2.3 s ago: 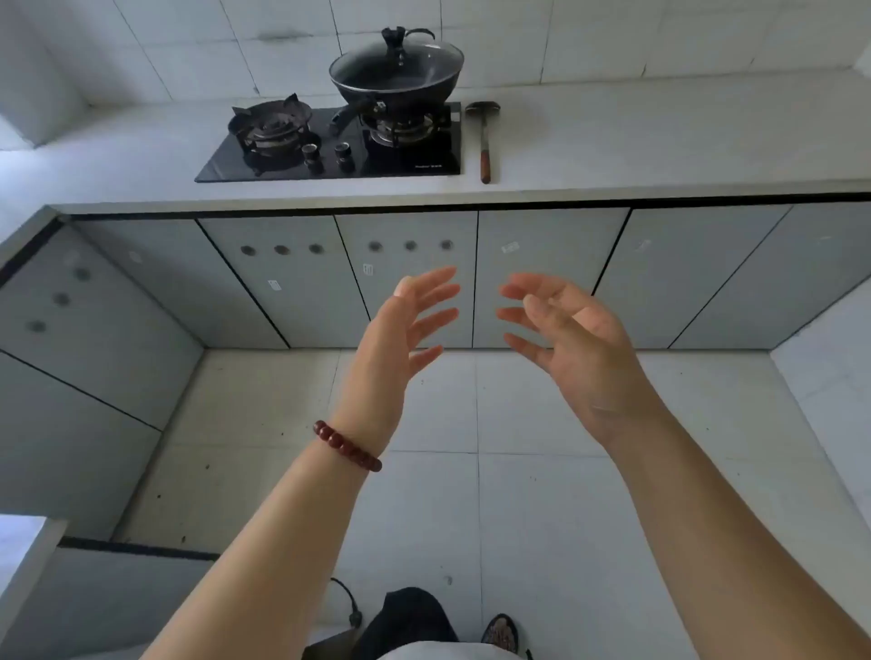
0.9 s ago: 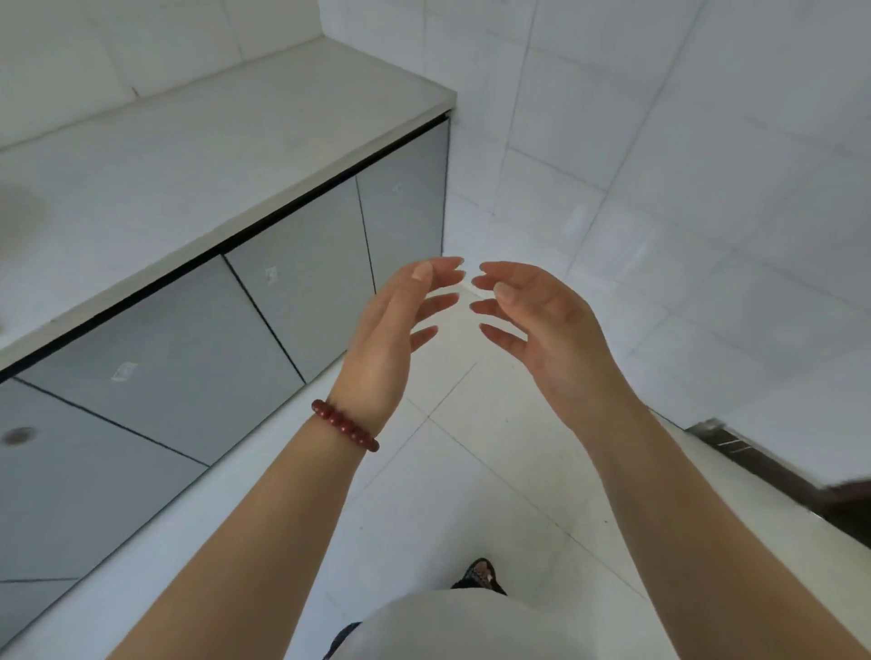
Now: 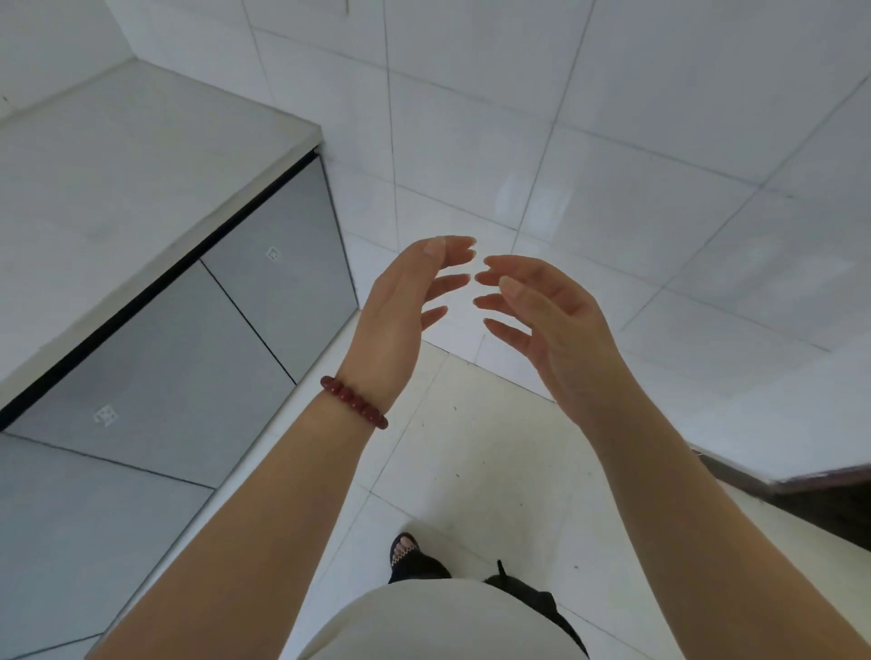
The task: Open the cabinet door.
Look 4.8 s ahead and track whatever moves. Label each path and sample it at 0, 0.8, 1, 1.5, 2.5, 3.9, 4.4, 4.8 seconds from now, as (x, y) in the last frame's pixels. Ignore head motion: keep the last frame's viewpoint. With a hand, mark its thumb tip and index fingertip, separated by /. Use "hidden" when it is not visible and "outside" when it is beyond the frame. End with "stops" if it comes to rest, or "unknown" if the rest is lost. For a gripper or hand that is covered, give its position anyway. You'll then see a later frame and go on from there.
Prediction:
left hand: (436, 240)/(480, 243) (408, 77)/(431, 88) (365, 81)/(389, 88) (246, 53)/(275, 61) (130, 51)/(155, 58) (242, 229)/(250, 219) (257, 266)/(259, 253) (267, 272)/(255, 258)
right hand: (500, 283)/(483, 267) (444, 119)/(434, 110) (407, 113)/(396, 105) (292, 81)/(282, 81) (173, 58)/(160, 59) (261, 219)/(253, 219) (265, 246)/(259, 246) (258, 253)/(255, 248)

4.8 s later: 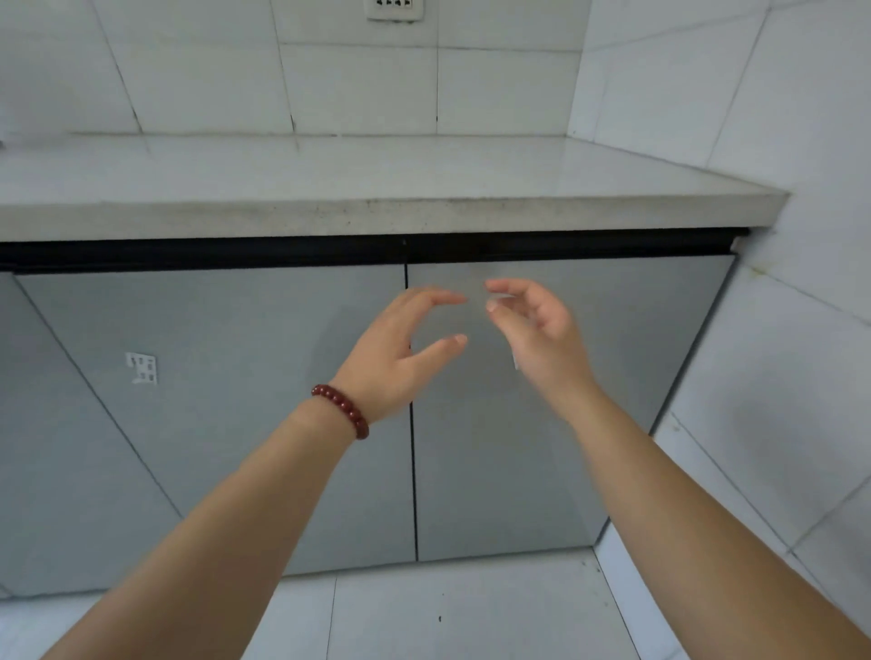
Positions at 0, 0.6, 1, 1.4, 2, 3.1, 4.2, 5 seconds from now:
grey cabinet door with black trim: (538, 408) (536, 411) (535, 421) (540, 450) (549, 479) (659, 568) (840, 617) outside
left hand: (461, 336)/(469, 302) (417, 319)/(422, 292) (372, 284)/(396, 270) (364, 290)/(410, 289) (385, 324)/(488, 367) (616, 453)/(765, 521) outside outside
right hand: (487, 303)/(486, 287) (443, 321)/(440, 256) (447, 338)/(444, 266) (456, 352)/(459, 284) (570, 408)/(564, 341) outside outside outside

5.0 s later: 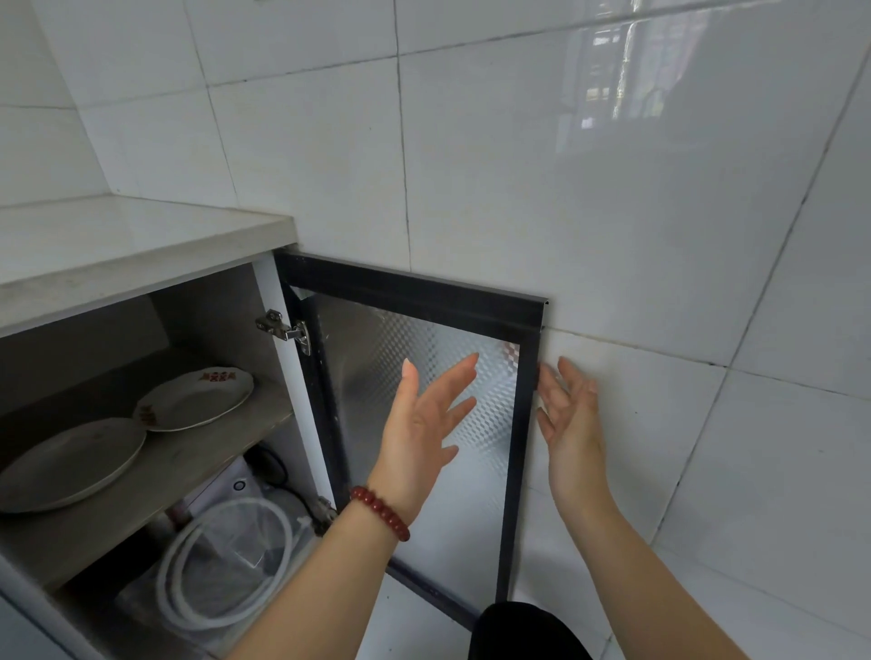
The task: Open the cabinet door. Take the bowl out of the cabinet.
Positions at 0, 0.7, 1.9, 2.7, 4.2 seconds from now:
white bowl with red and orange pattern: (193, 399) (193, 399) (193, 399) (193, 399) (210, 407)
left hand: (423, 361)/(494, 355) (352, 376)/(434, 361) (87, 402)/(153, 378) (139, 390)/(179, 374) (123, 425)/(159, 416)
right hand: (587, 379)/(557, 353) (522, 390)/(502, 363) (212, 379)/(201, 371) (250, 375)/(233, 374) (275, 386)/(258, 392)

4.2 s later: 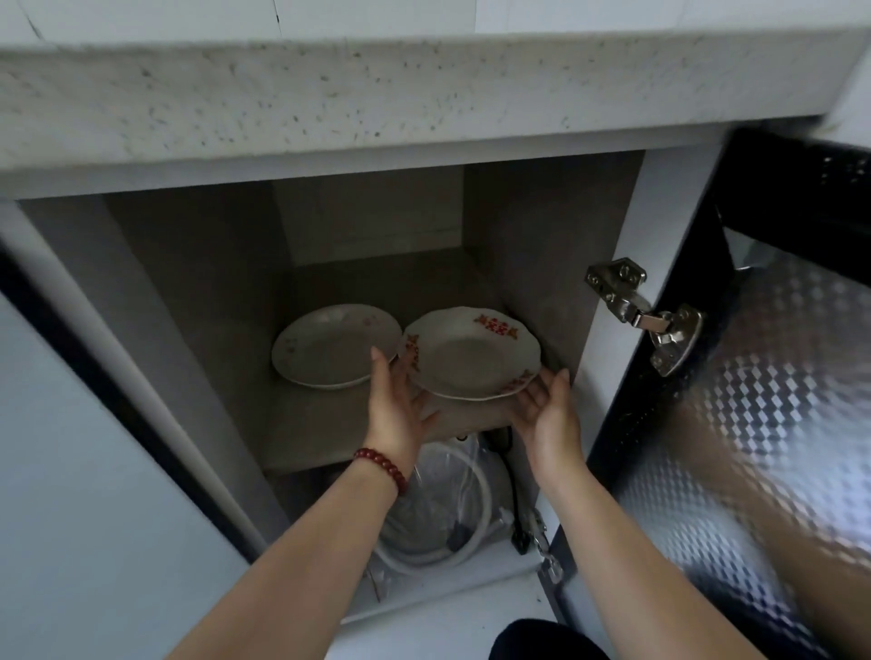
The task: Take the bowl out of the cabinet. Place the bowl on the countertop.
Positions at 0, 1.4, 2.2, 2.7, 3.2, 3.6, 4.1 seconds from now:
white bowl with red and orange pattern: (471, 354) (470, 382) (462, 402) (460, 402) (503, 329) hidden hidden
left hand: (374, 345)/(416, 343) (344, 341)/(386, 352) (356, 331)/(389, 352) (342, 317)/(391, 340) (147, 148)/(301, 263) unknown
right hand: (561, 371)/(532, 360) (568, 383)/(552, 377) (561, 376)/(547, 379) (576, 358)/(544, 359) (747, 193)/(674, 143) unknown

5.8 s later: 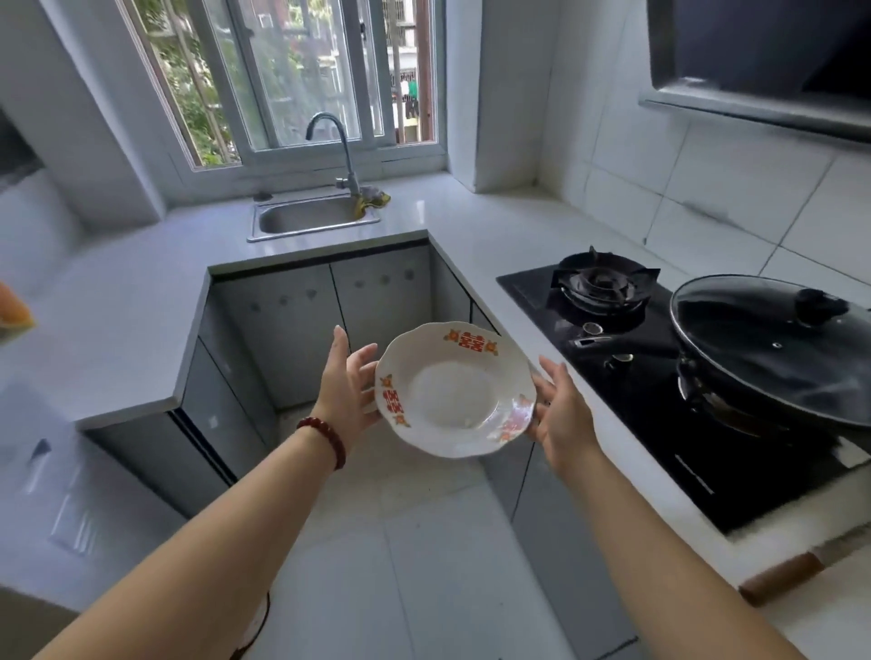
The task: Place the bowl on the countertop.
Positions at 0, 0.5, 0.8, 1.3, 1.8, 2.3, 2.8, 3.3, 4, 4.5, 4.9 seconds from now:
white bowl with red and orange pattern: (455, 389) (427, 275) (431, 246) (441, 212) (475, 193) (507, 187) (531, 190) (545, 197) stops
left hand: (341, 328)/(383, 348) (348, 216)/(373, 241) (368, 190)/(387, 213) (393, 162)/(407, 183) (439, 151)/(450, 173) (482, 148)/(490, 168) (512, 154)/(518, 174) (526, 168)/(532, 185) (529, 172)/(535, 189) (531, 170)/(535, 186) (528, 154)/(536, 162)
right hand: (555, 364)/(539, 357) (490, 239)/(481, 241) (482, 213)/(477, 217) (480, 187)/(477, 191) (508, 177)/(502, 176) (539, 173)/(532, 175) (559, 186)/(553, 195) (573, 192)/(574, 197) (574, 200)/(578, 207) (577, 199)/(580, 208) (566, 171)/(571, 177)

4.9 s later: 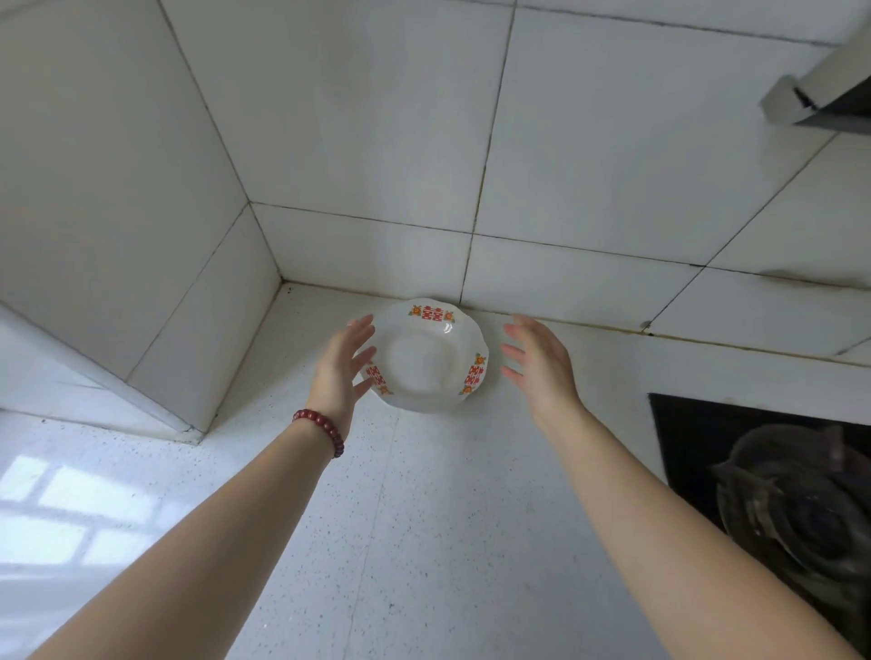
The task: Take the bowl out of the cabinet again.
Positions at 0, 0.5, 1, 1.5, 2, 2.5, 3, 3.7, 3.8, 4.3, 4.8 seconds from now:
left hand: (355, 321)/(374, 316) (534, 429)/(555, 388) outside unknown
right hand: (515, 322)/(514, 316) (660, 422)/(654, 399) outside unknown

